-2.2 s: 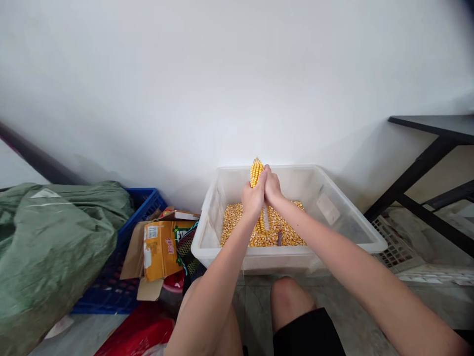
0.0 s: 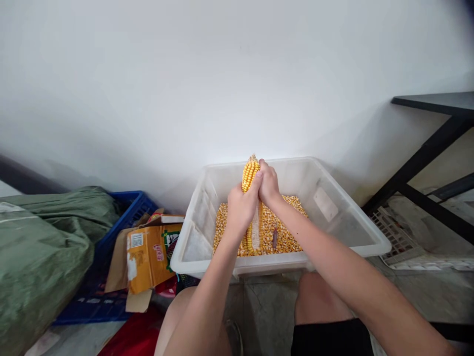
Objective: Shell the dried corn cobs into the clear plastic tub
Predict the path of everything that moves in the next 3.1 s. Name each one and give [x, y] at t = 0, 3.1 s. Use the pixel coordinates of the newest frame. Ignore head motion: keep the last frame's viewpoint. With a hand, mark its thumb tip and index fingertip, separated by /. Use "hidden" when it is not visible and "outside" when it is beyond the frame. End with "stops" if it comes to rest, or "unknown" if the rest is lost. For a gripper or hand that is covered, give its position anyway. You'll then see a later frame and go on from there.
dried yellow corn cob: [253, 204] [216, 190]
right hand: [260, 159]/[253, 175] [243, 190]/[245, 183]

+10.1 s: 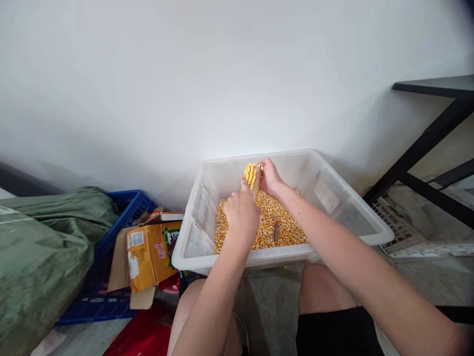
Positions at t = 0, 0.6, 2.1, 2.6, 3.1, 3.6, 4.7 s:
left hand: [254, 208]/[242, 180] [245, 207]/[240, 192] [243, 199]/[249, 188] [241, 205]/[245, 192] [240, 206]/[242, 191] [243, 207]/[243, 190] [244, 204]/[248, 189]
right hand: [258, 158]/[253, 169] [256, 155]/[252, 165] [268, 155]/[262, 163] [264, 161]/[256, 171] [255, 163]/[255, 170] [260, 166]/[257, 169] [264, 154]/[252, 165]

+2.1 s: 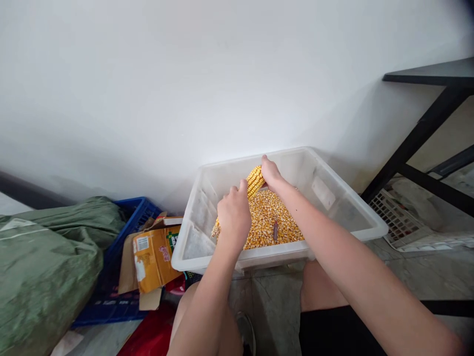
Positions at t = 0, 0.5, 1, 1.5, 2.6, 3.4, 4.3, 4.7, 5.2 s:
right hand: [262, 156]/[257, 164] [258, 162]/[251, 173] [248, 165]/[248, 172] [252, 168]/[250, 171] [257, 156]/[247, 166] [254, 171]/[249, 170] [258, 152]/[250, 167] [256, 160]/[255, 169] [252, 157]/[248, 171]

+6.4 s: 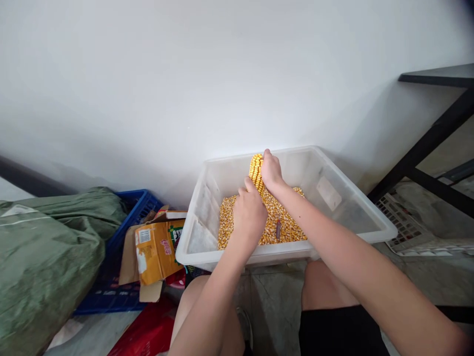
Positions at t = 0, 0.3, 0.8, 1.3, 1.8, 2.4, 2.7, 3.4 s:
left hand: [253, 202]/[250, 185] [253, 203]/[247, 184] [257, 204]/[250, 189] [249, 204]/[244, 187] [251, 203]/[245, 182] [253, 201]/[246, 184] [250, 201]/[243, 182] [258, 204]/[256, 193]

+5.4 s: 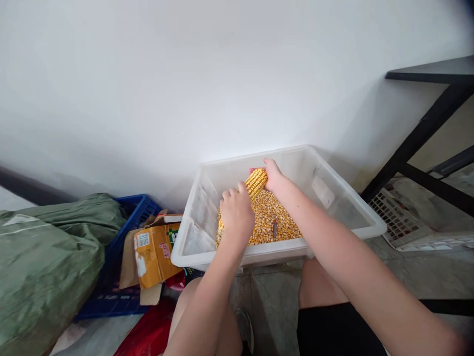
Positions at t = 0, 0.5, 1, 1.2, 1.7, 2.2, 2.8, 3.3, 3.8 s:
left hand: [240, 205]/[242, 193] [247, 207]/[243, 197] [253, 205]/[245, 194] [243, 203]/[237, 192] [251, 207]/[245, 196] [244, 204]/[238, 194] [250, 208]/[245, 197] [250, 209]/[243, 199] [254, 213]/[245, 202]
right hand: [263, 160]/[252, 165] [260, 159]/[256, 161] [259, 150]/[256, 160] [259, 146]/[252, 160] [259, 148]/[254, 164] [255, 153]/[252, 163] [259, 148]/[251, 162] [252, 153]/[251, 167] [252, 158]/[250, 170]

